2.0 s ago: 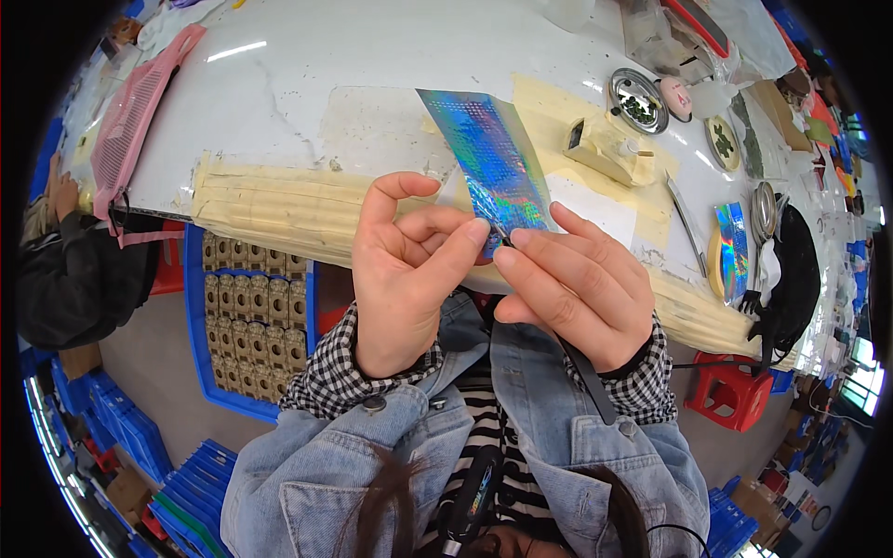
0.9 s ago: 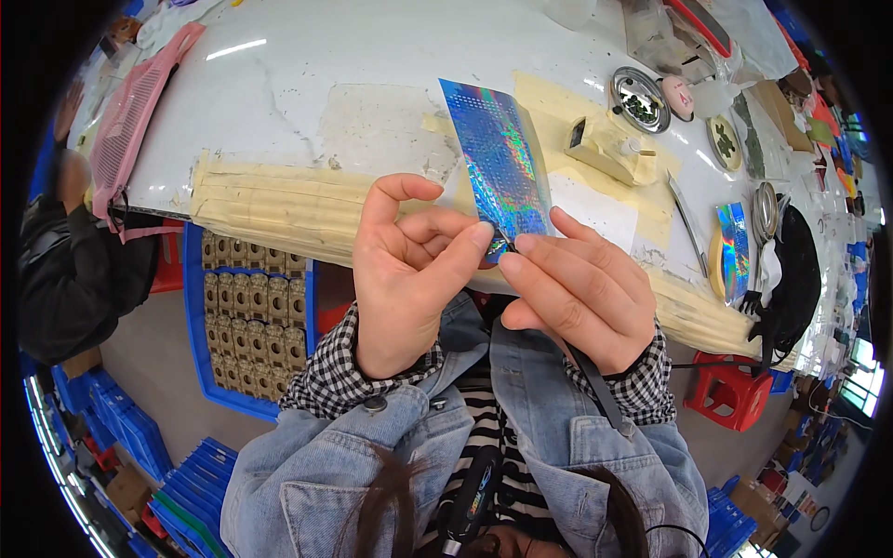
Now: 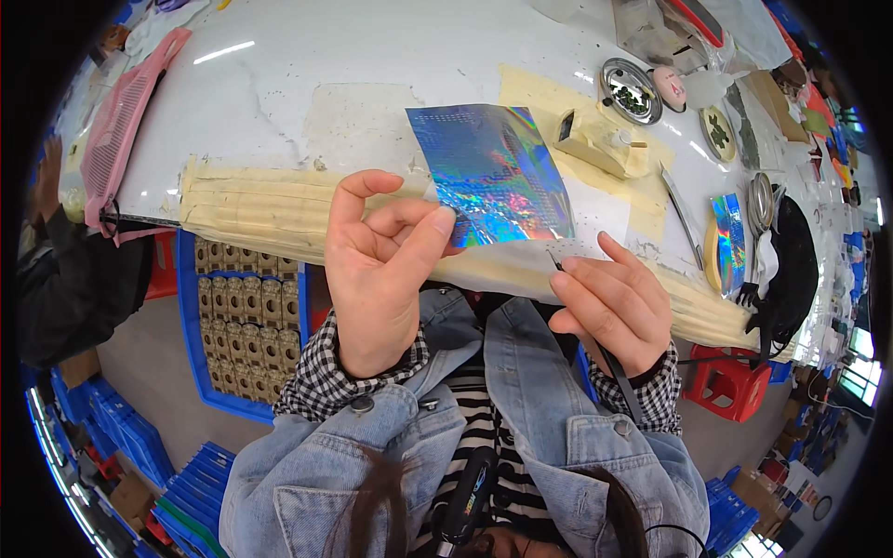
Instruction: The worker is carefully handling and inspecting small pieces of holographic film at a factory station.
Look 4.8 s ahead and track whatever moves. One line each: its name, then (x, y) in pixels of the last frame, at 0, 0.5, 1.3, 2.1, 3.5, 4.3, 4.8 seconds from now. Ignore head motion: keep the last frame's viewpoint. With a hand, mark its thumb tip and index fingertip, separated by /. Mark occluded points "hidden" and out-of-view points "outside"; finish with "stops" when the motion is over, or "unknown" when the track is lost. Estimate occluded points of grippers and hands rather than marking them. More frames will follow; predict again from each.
blue holographic film sheet: (490, 173) (490, 170) (367, 182) (659, 273) stops
black tweezers: (597, 339) (595, 336) (681, 344) (669, 391) hidden (651, 388) (648, 389)
left hand: (440, 219)/(397, 176) (430, 210)/(388, 169) (315, 258)/(324, 163) (625, 300)/(622, 276) (624, 313)/(611, 270) stops
right hand: (545, 321)/(558, 278) (554, 314)/(566, 277) (647, 331)/(672, 284) (635, 376)/(667, 346) unknown

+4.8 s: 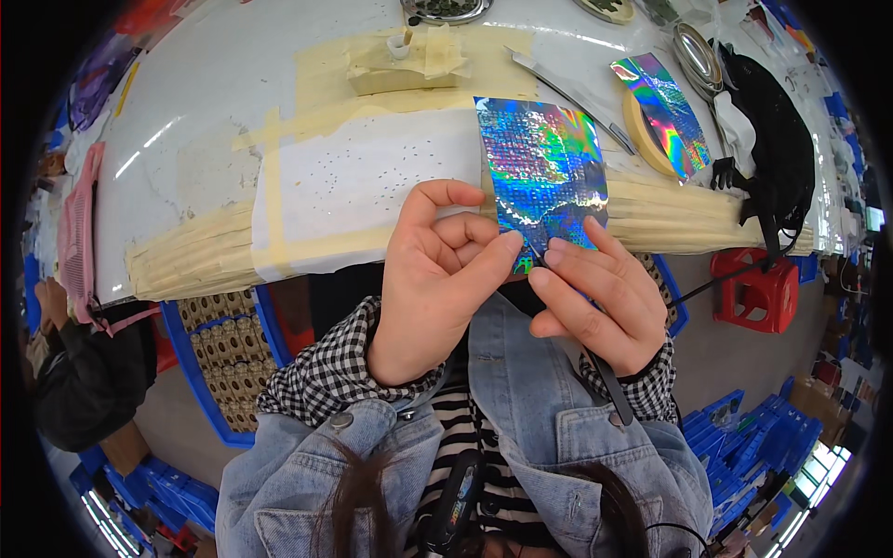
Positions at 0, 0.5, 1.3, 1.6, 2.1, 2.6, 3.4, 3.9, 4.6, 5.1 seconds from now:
blue holographic film sheet: (543, 177) (540, 178) (540, 178) (540, 178) (542, 179) (382, 281) (245, 158) (246, 157) (269, 160) (287, 160)
black tweezers: (582, 336) (584, 335) (588, 336) (585, 336) (592, 337) (656, 378) (536, 273) (521, 266) (430, 279) (372, 286)
right hand: (530, 324)/(540, 274) (530, 325)/(541, 272) (533, 325)/(541, 268) (533, 323)/(541, 271) (537, 327)/(548, 271) (586, 402)/(602, 312) (476, 257)/(478, 206) (460, 277)/(462, 202) (385, 316)/(370, 217) (331, 269)/(294, 232)

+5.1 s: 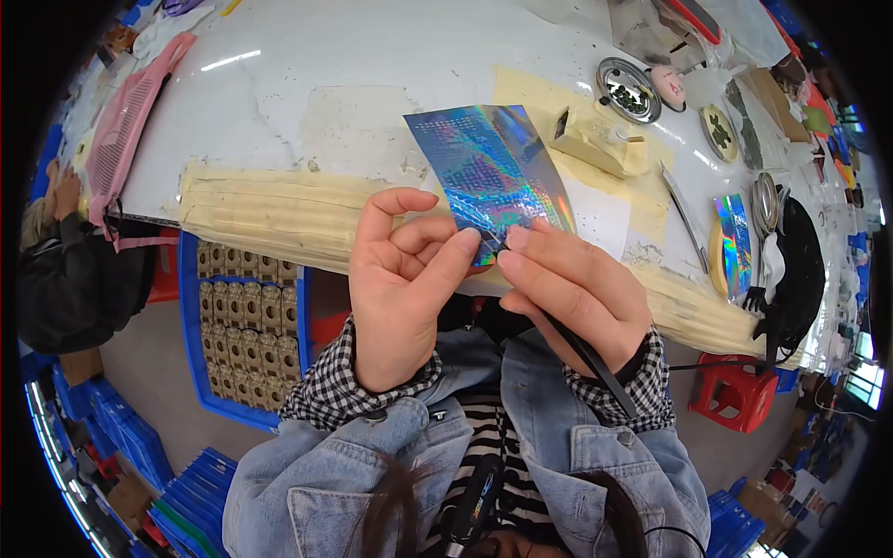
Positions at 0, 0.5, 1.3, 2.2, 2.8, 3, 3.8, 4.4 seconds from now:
blue holographic film sheet: (490, 174) (472, 167) (478, 169) (479, 169) (478, 169) (477, 169) (487, 177) (493, 178)
black tweezers: (564, 329) (557, 325) (552, 327) (553, 329) (555, 327) (557, 326) (602, 344) (605, 354)
right hand: (507, 297)/(508, 256) (504, 291)/(503, 251) (505, 291)/(502, 253) (507, 290)/(503, 253) (508, 293)/(506, 255) (509, 294)/(505, 254) (585, 314)/(582, 286) (553, 326)/(562, 289)

